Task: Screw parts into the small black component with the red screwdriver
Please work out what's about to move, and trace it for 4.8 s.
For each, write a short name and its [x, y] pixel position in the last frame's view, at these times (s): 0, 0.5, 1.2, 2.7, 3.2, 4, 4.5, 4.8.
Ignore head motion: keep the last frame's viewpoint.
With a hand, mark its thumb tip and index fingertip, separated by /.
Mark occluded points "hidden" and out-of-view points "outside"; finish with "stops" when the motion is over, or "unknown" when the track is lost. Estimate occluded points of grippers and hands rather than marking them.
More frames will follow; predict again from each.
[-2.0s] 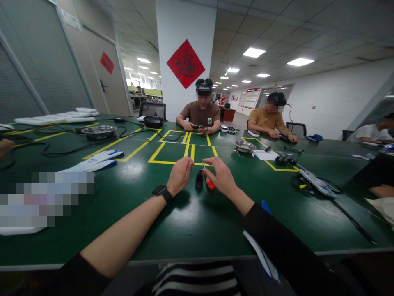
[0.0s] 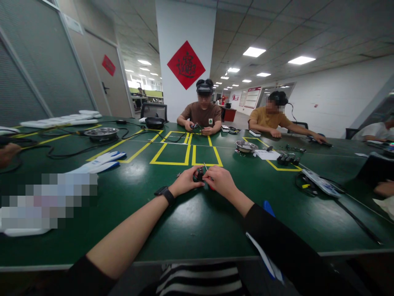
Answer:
red and black screwdriver: [206, 173] [206, 173] [212, 180] [247, 157] [256, 162] [243, 156] [238, 158] [239, 158]
left hand: [204, 185]/[205, 166] [204, 183]/[205, 171] [206, 178]/[204, 176] [187, 180]/[186, 163] [152, 267]/[163, 233] [189, 166]/[191, 167] [207, 180]/[206, 169] [206, 181]/[207, 174]
right hand: [205, 179]/[205, 180] [206, 179]/[206, 179] [211, 176]/[208, 174] [234, 157]/[240, 151] [230, 160]/[231, 155] [225, 159]/[226, 156] [228, 158]/[231, 153] [230, 158]/[228, 158]

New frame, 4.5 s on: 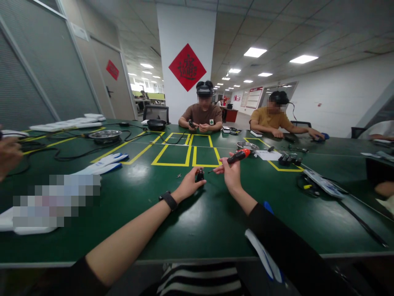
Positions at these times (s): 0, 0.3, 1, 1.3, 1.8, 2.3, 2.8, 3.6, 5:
red and black screwdriver: [233, 160] [233, 159] [228, 161] [226, 162] [226, 162] [226, 162] [226, 164] [223, 158] [223, 158]
left hand: [206, 182]/[205, 170] [205, 182]/[207, 175] [207, 184]/[207, 176] [207, 184]/[207, 176] [207, 184]/[207, 175] [208, 182]/[206, 175] [209, 182]/[208, 174] [208, 179]/[206, 178] [207, 180]/[206, 177]
right hand: [226, 159]/[230, 154] [229, 160]/[226, 159] [221, 164]/[220, 159] [218, 167]/[217, 160] stops

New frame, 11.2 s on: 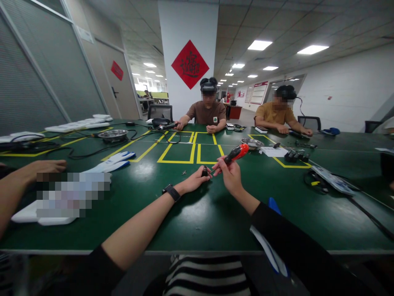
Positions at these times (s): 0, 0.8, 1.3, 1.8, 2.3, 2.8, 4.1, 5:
red and black screwdriver: [231, 157] [229, 154] [228, 153] [225, 153] [224, 156] [223, 156] [226, 153] [227, 153]
right hand: [221, 160]/[219, 161] [222, 160]/[219, 154] [222, 159]/[221, 153] [220, 161]/[220, 153] [219, 164]/[219, 157] [217, 165]/[218, 157] [222, 160]/[225, 156] [224, 159]/[222, 155]

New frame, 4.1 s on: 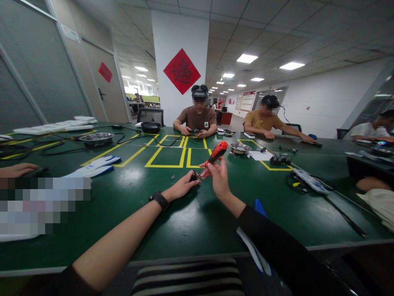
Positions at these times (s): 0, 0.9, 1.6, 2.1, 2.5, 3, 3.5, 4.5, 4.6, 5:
red and black screwdriver: [214, 157] [214, 157] [213, 156] [213, 156] [215, 158] [212, 156] [212, 157] [213, 161] [219, 165] [218, 160]

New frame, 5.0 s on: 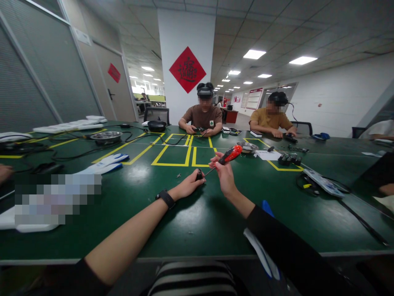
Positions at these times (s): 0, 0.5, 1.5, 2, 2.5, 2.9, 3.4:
right hand: [218, 163]/[217, 154] [216, 162]/[215, 154] [212, 166]/[210, 166] stops

